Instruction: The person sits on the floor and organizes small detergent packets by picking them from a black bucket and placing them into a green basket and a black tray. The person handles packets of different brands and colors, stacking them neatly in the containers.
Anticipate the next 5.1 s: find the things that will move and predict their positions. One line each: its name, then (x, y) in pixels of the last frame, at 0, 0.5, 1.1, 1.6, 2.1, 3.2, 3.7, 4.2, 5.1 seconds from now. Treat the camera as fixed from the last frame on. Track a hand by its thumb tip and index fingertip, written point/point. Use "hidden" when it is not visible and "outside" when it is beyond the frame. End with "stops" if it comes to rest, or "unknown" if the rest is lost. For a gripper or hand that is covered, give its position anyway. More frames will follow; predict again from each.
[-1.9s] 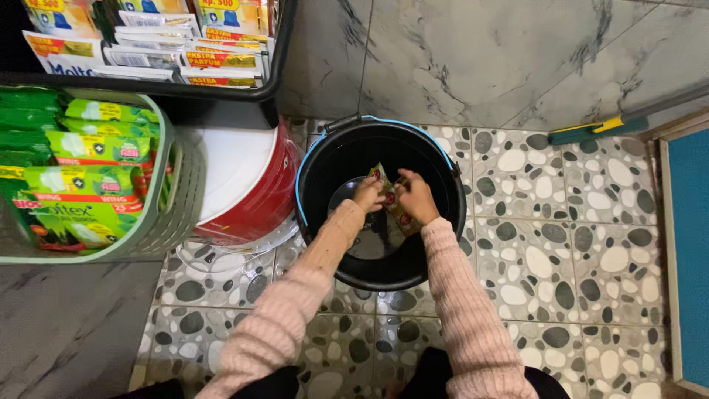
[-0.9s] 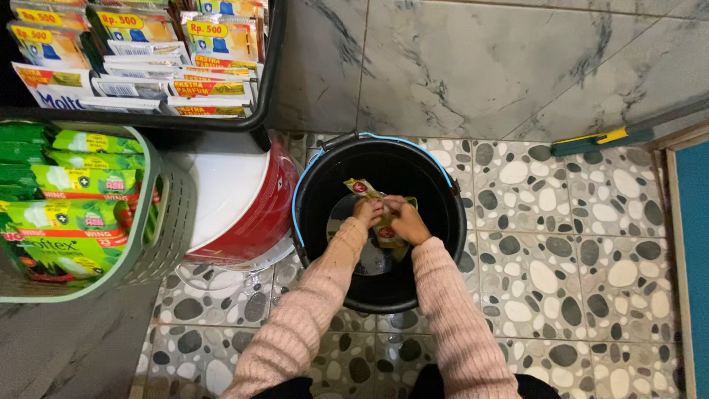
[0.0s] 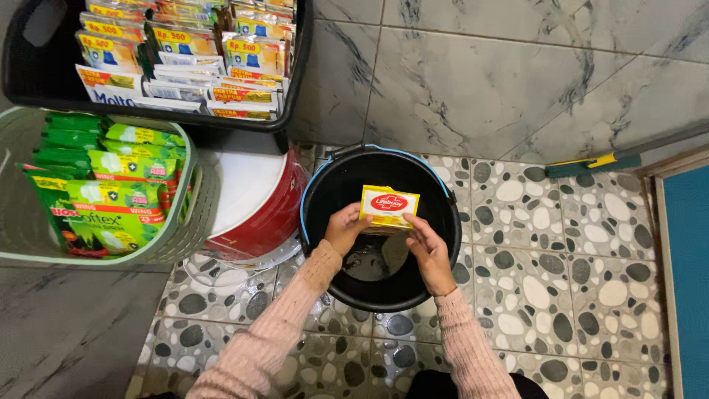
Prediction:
bunch of yellow Lifebuoy sachets: (390, 207) (386, 202) (377, 204) (384, 222) (380, 222) (366, 213) (365, 204) (368, 212) (359, 222)
left hand: (371, 218)/(372, 205) (363, 206)/(368, 198) (350, 202)/(355, 185) (365, 230)/(365, 214) (363, 231)/(360, 212) (345, 219)/(344, 205) (342, 214)/(340, 195) (348, 226)/(335, 196) (340, 220)/(332, 194)
right hand: (407, 242)/(405, 216) (381, 243)/(386, 225) (388, 230)/(385, 221) (399, 227)/(398, 212) (407, 220)/(392, 211) (377, 232)/(381, 202) (370, 235)/(370, 227) (389, 229)/(382, 216) (379, 232)/(378, 201)

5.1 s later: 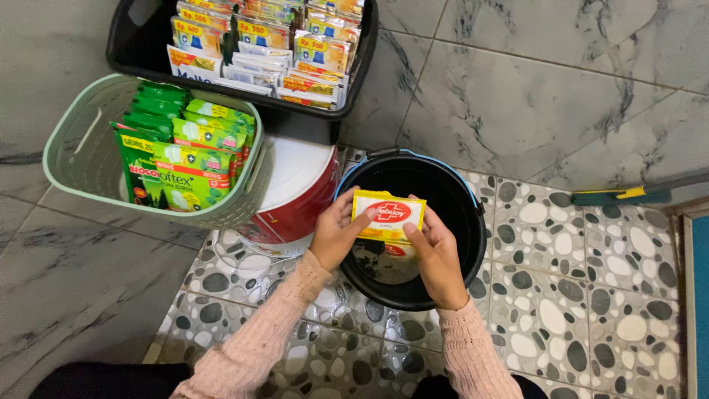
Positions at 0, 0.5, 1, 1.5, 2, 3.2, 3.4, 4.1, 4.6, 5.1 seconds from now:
bunch of yellow Lifebuoy sachets: (388, 216) (379, 210) (382, 218) (384, 221) (370, 196) (223, 173) (230, 182) (236, 190) (224, 194) (225, 197)
left hand: (370, 212)/(364, 189) (363, 205)/(365, 192) (365, 209)/(369, 197) (351, 213)/(349, 185) (313, 195)/(314, 162) (135, 167)/(144, 139) (151, 176)/(162, 154) (161, 173)/(166, 161) (130, 199)/(149, 181) (136, 197)/(148, 188)
right hand: (408, 225)/(408, 198) (414, 222)/(399, 221) (419, 215)/(394, 215) (406, 227)/(409, 202) (381, 201)/(385, 177) (192, 177)/(200, 157) (200, 186)/(209, 171) (204, 185)/(209, 182) (164, 205)/(163, 186) (163, 200)/(167, 193)

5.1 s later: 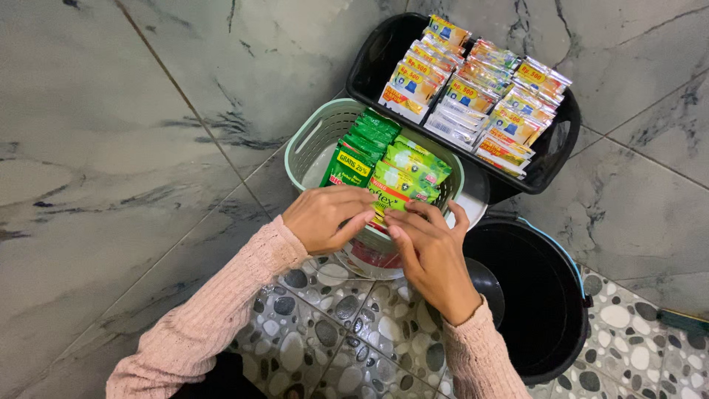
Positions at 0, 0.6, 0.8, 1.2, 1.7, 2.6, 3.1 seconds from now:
left hand: (368, 218)/(370, 211) (362, 216)/(359, 212) (363, 216)/(359, 213) (349, 193)/(368, 187) (356, 168)/(380, 142) (374, 132)/(410, 110) (382, 131)/(421, 108)
right hand: (394, 229)/(386, 221) (402, 236)/(385, 227) (402, 235)/(388, 228) (409, 232)/(408, 203) (480, 218)/(505, 177) (577, 208)/(599, 171) (590, 206)/(612, 168)

